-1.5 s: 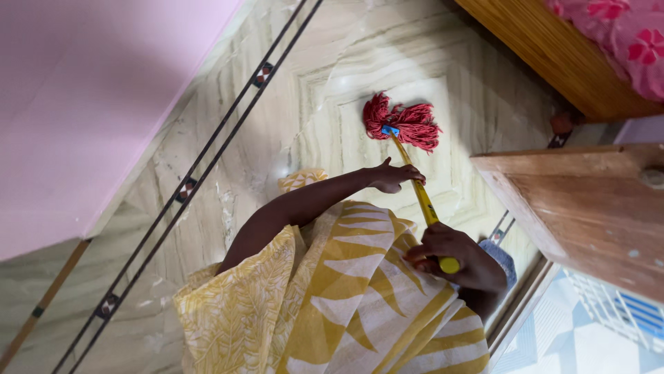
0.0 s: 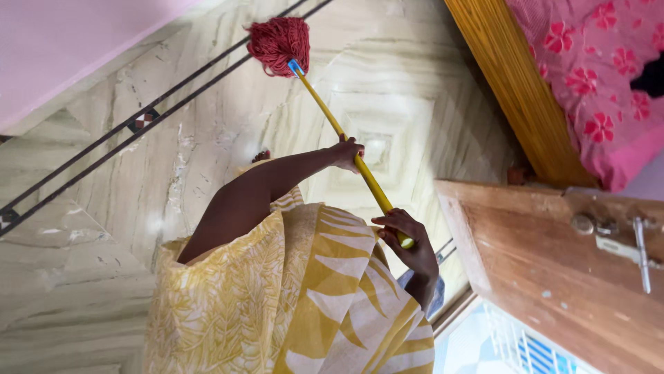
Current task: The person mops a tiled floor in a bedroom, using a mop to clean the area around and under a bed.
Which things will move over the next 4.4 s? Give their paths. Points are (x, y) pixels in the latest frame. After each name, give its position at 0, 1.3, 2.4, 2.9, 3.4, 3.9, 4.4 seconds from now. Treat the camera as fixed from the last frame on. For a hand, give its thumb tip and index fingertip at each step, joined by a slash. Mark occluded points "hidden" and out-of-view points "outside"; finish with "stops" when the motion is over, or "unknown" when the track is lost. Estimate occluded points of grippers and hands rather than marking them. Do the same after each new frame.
red string mop with yellow handle: (328, 114) (326, 150) (261, 103) (383, 193) (417, 224) (330, 169) (210, 89)
left hand: (358, 176)/(360, 159) (354, 199)/(350, 191) (313, 152)/(310, 141) (389, 249)/(389, 239) (403, 268)/(406, 256) (352, 226)/(352, 217) (279, 138)/(273, 131)
right hand: (376, 235)/(374, 221) (396, 275)/(399, 260) (356, 189)/(346, 200) (457, 340)/(435, 335) (436, 334)/(421, 330) (400, 305)/(387, 301) (278, 185)/(277, 190)

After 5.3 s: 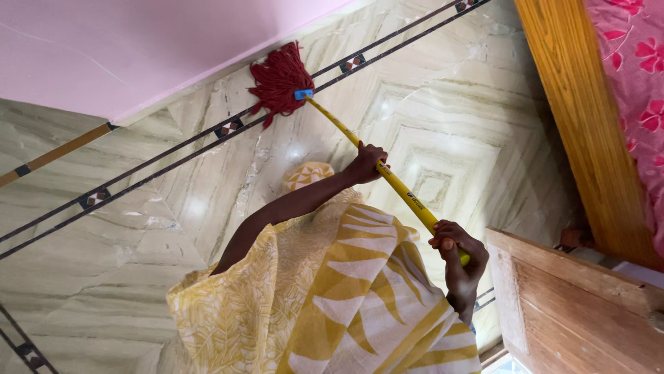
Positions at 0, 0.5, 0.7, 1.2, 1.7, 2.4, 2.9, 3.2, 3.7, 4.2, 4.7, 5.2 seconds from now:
red string mop with yellow handle: (342, 129) (424, 65) (420, 61) (292, 86) (243, 113) (409, 69) (369, 75) (291, 87) (264, 91) (391, 59) (390, 54) (273, 86)
left hand: (388, 168)/(380, 164) (433, 111)/(435, 105) (434, 111)/(432, 101) (342, 112)/(335, 104) (309, 113)/(304, 107) (427, 121)/(425, 113) (404, 127)/(402, 117) (348, 120)/(342, 112) (331, 110)/(327, 103) (421, 108)/(420, 101) (412, 111)/(409, 99) (336, 121)/(330, 112)
right hand: (445, 236)/(436, 241) (479, 157)/(469, 155) (490, 168)/(479, 160) (432, 136)/(420, 133) (382, 111)/(379, 113) (438, 169)/(432, 160) (473, 183)/(459, 168) (429, 145)/(418, 144) (407, 110)/(398, 115) (472, 145)/(462, 142) (457, 161)/(448, 151) (410, 146)/(402, 144)

